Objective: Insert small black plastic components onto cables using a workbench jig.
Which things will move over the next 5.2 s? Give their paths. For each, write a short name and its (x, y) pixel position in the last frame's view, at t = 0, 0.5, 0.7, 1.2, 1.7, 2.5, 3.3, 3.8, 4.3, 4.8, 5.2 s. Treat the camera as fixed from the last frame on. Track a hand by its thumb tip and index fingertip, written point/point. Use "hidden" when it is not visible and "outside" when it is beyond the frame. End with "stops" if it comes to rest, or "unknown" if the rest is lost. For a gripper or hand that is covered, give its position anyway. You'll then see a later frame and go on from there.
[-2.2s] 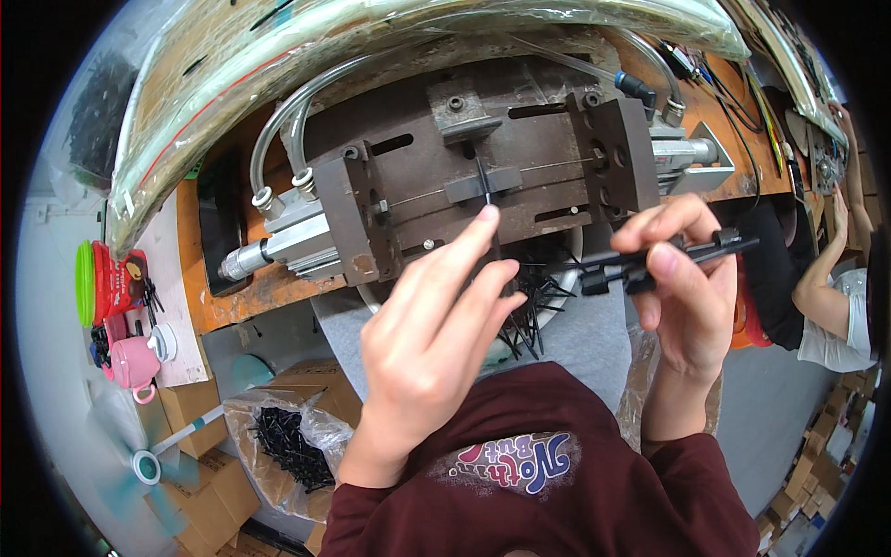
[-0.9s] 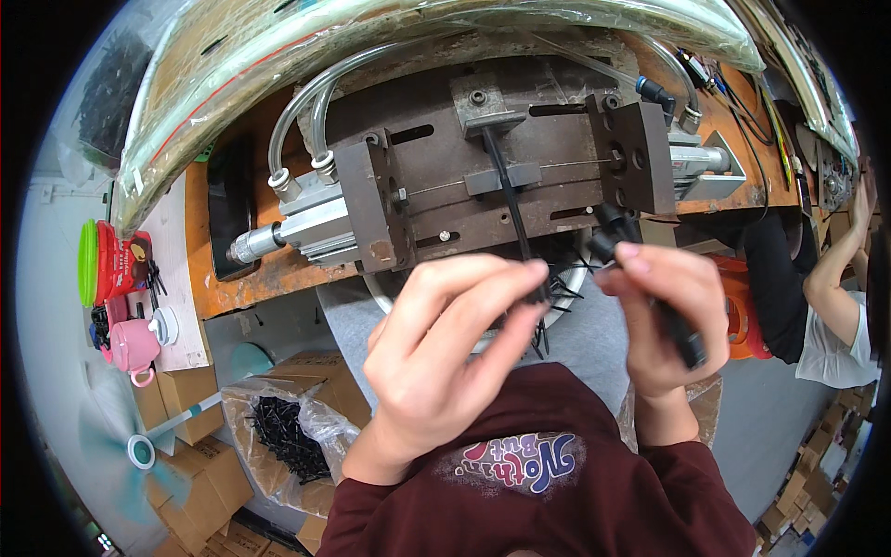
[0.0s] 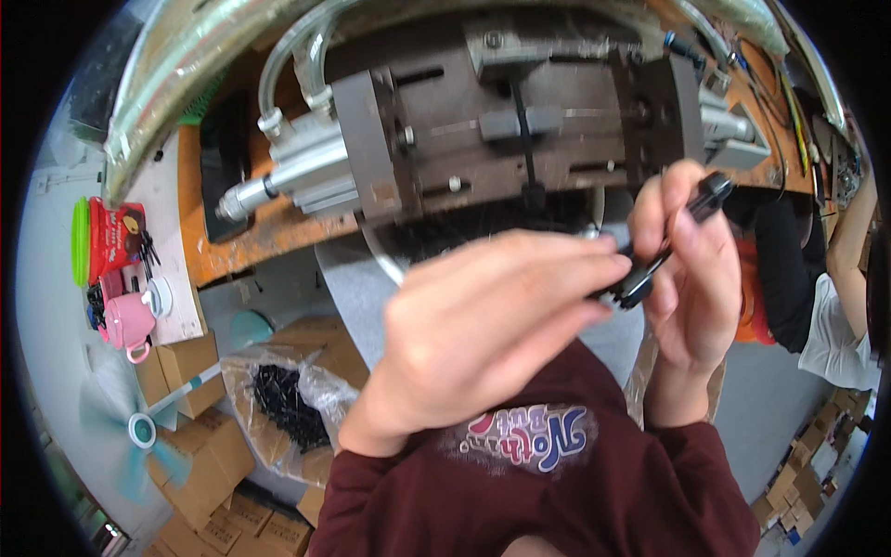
bunch of black plastic stems: (675, 237) (732, 186) (723, 192) (681, 241) hidden hidden hidden hidden hidden hidden hidden
black plastic stem: hidden (508, 170) (523, 127) (524, 123) (538, 144) hidden hidden hidden hidden hidden hidden
black plastic stem: hidden hidden hidden hidden (705, 210) (604, 189) (527, 129) (531, 175) hidden hidden hidden
bunch of black plastic stems: hidden hidden hidden hidden hidden hidden hidden outside outside hidden (615, 74)
left hand: (591, 311)/(604, 252) (520, 266)/(521, 218) (528, 227)/(529, 201) (549, 237)/(564, 191) (532, 267)/(544, 231) (530, 222)/(536, 189) (533, 318)/(533, 304) (524, 332)/(521, 323) (521, 336)/(519, 327) (534, 303)/(528, 281) (575, 197)/(535, 94)
right hand: (689, 210)/(676, 194) (757, 195)/(738, 160) (736, 210)/(723, 165) (679, 223)/(682, 219) (774, 205)/(697, 169) (597, 275)/(611, 235) (556, 228)/(548, 199) unknown

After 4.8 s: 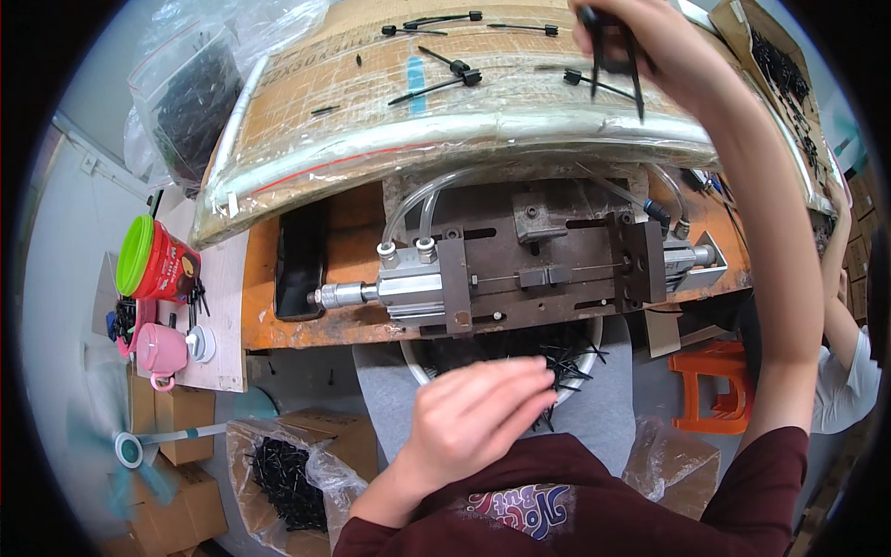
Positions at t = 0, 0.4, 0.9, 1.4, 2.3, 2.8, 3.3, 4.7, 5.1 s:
bunch of black plastic stems: (613, 53) (601, 245) (650, 282) (653, 336) (625, 337) (657, 342) (650, 369) (677, 372) (676, 380)
black plastic stem: hidden hidden (551, 300) (543, 264) hidden hidden hidden hidden hidden
black plastic stem: hidden hidden hidden hidden (583, 324) (544, 272) (544, 277) hidden hidden
left hand: (544, 396)/(541, 379) (573, 325)/(554, 264) (566, 370)/(572, 337) (546, 345)/(550, 317) (586, 393)/(592, 361) (548, 345)/(551, 319) (545, 346)/(550, 322) (545, 356)/(548, 329) (555, 349)/(554, 318)
right hand: (579, 14)/(585, 40) (587, 212)/(570, 226) (665, 246)/(644, 250) (658, 297)/(639, 307) (592, 332)/(598, 344) (640, 331)/(640, 323) (584, 382)/(619, 356) (660, 362)/(676, 329) (643, 362)/(674, 327)

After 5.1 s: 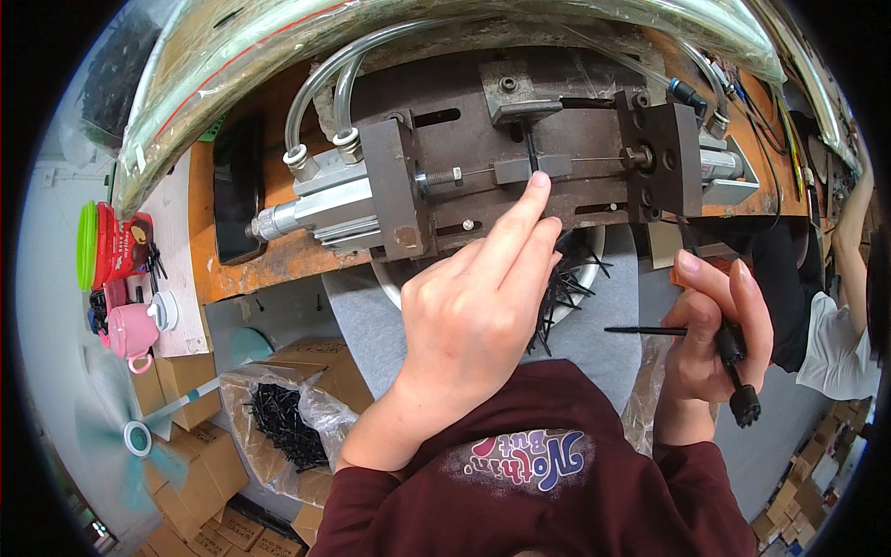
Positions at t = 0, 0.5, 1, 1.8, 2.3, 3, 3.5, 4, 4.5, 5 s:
bunch of black plastic stems: (724, 341) (635, 372) (727, 291) (653, 329) hidden hidden hidden hidden hidden hidden
black plastic stem: hidden (624, 267) (534, 165) (537, 216) hidden hidden hidden hidden hidden hidden
black plastic stem: hidden hidden hidden (566, 230) (532, 159) hidden hidden hidden hidden hidden
black plastic stem: hidden hidden hidden hidden (718, 256) (597, 251) (533, 159) (537, 192) hidden hidden
black plastic stem: hidden hidden hidden hidden hidden (586, 330) (578, 305) (569, 278) (568, 310) (584, 447)
small black brush tip: hidden hidden hidden hidden hidden hidden hidden (593, 258) (594, 274) (663, 253)
left hand: (553, 268)/(551, 228) (603, 368)/(611, 316) (533, 271)/(540, 234) (583, 322)/(594, 278) (538, 265)/(540, 230) (572, 333)/(581, 290) (531, 269)/(542, 230) (554, 301)/(551, 323) (551, 337)/(564, 363) (534, 420)/(523, 437)
right hand: (674, 301)/(724, 261) (598, 293)/(627, 225) (757, 255)/(695, 257) (606, 297)/(578, 245) (750, 257)/(685, 264) (599, 249)/(604, 193) (627, 270)/(642, 231) (609, 291)/(595, 248) (588, 279)/(568, 276) unknown

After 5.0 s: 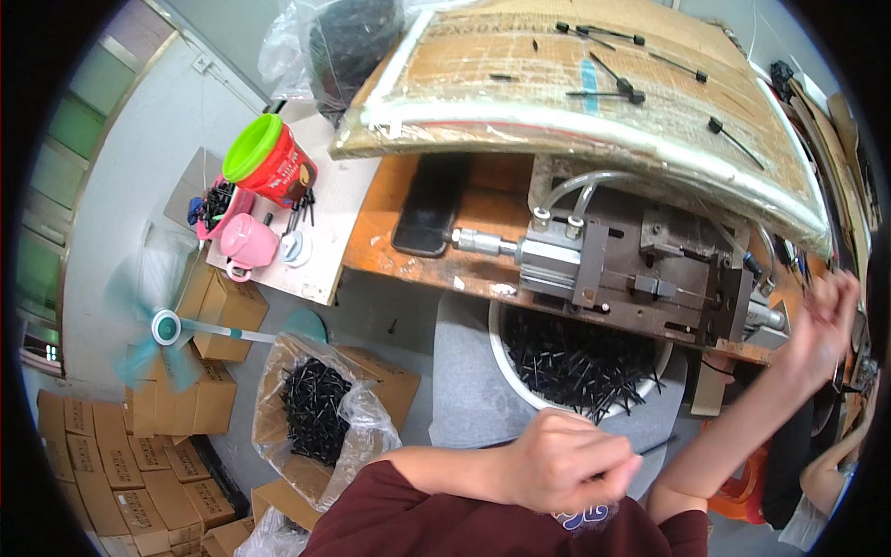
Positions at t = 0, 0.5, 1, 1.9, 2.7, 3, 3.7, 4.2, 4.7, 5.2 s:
small black brush tip: (709, 359) (743, 359) (714, 362) (679, 367) (669, 378) (670, 377) (617, 379) (604, 387) hidden hidden
black plastic stem: (302, 206) (302, 206) (302, 206) hidden hidden hidden (570, 364) (586, 375) (608, 344) (622, 291)
black plastic stem: (310, 206) (310, 206) (310, 206) hidden hidden hidden (550, 381) hidden hidden hidden
left hand: (620, 423)/(607, 436) outside (393, 187)/(390, 182) (307, 202)/(295, 200) (310, 208)/(303, 193) (287, 197)/(282, 190) (578, 330)/(556, 350) (585, 331)/(555, 358) (592, 343)/(599, 331) (614, 372)/(619, 340)
right hand: (849, 307)/(839, 296) (758, 357)/(747, 343) (726, 364)/(727, 349) (690, 373)/(692, 361) (678, 382)/(685, 371) (680, 381)/(686, 369) (599, 389)/(612, 370) (597, 397)/(609, 389) (626, 354)/(643, 345) (547, 65)/(545, 60)

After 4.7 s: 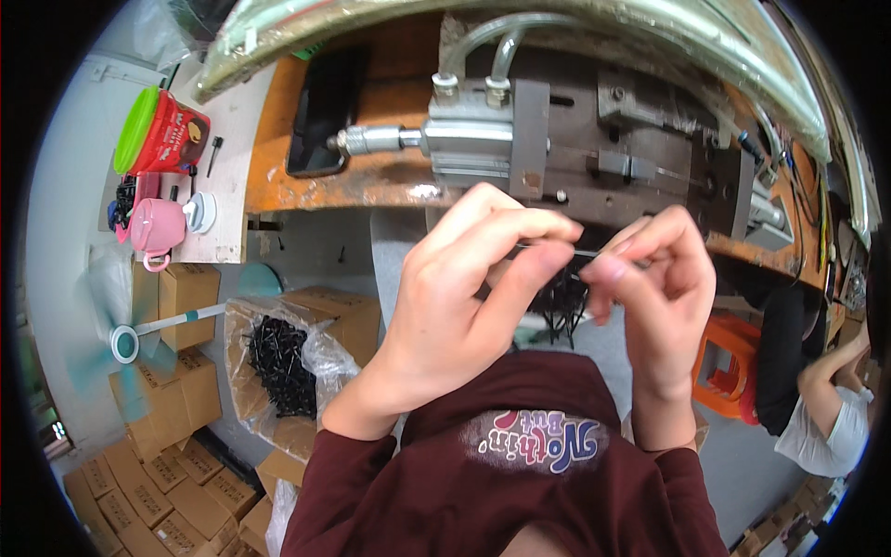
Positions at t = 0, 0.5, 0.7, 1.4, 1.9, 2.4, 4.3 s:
black plastic stem: (578, 252) (588, 173) (610, 172) (627, 158) (633, 192) hidden hidden
black plastic stem: hidden hidden hidden hidden (618, 268) (610, 291) hidden
small black brush tip: outside outside outside (567, 129) (643, 294) (634, 299) hidden
left hand: (552, 251)/(561, 232) (589, 285)/(591, 242) (604, 271)/(605, 240) (616, 249)/(622, 221) (617, 210)/(588, 248) (607, 228)/(572, 273) (559, 268)/(552, 216)
right hand: (605, 264)/(628, 249) outside outside (733, 100)/(713, 87) (632, 304)/(652, 286) (629, 307)/(647, 305) outside

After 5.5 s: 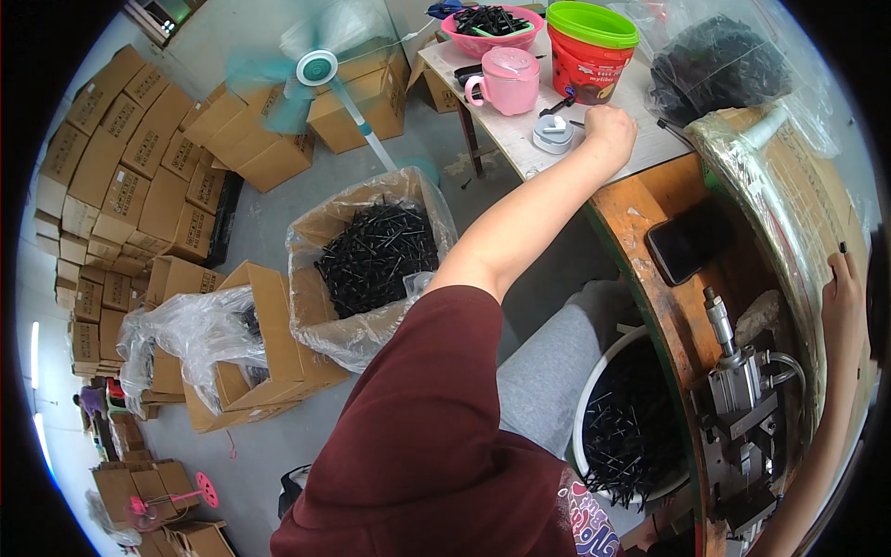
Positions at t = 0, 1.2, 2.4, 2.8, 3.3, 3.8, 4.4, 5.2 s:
black plastic stem: (578, 124) hidden (696, 493) (724, 486) (741, 458) (745, 447) hidden hidden
small black brush tip: (842, 248) hidden (711, 493) (737, 478) hidden hidden hidden hidden
black plastic stem: hidden hidden hidden hidden hidden hidden (743, 489) (740, 453)
black plastic stem: hidden hidden hidden hidden hidden (823, 437) (742, 500) (731, 517)
left hand: (615, 135)/(616, 132) (655, 477)/(679, 470) (646, 500)/(670, 493) (660, 501)/(687, 493) (689, 490)/(709, 483) (694, 476)/(713, 469) (696, 510)/(728, 503) (695, 486)/(713, 476)
right hand: (840, 280)/(837, 257) (746, 445)/(726, 441) (727, 487)/(717, 480) (751, 487)/(752, 476) (833, 332)/(839, 311) (832, 417)/(841, 398) (709, 513)/(735, 505) (692, 528)/(723, 526)

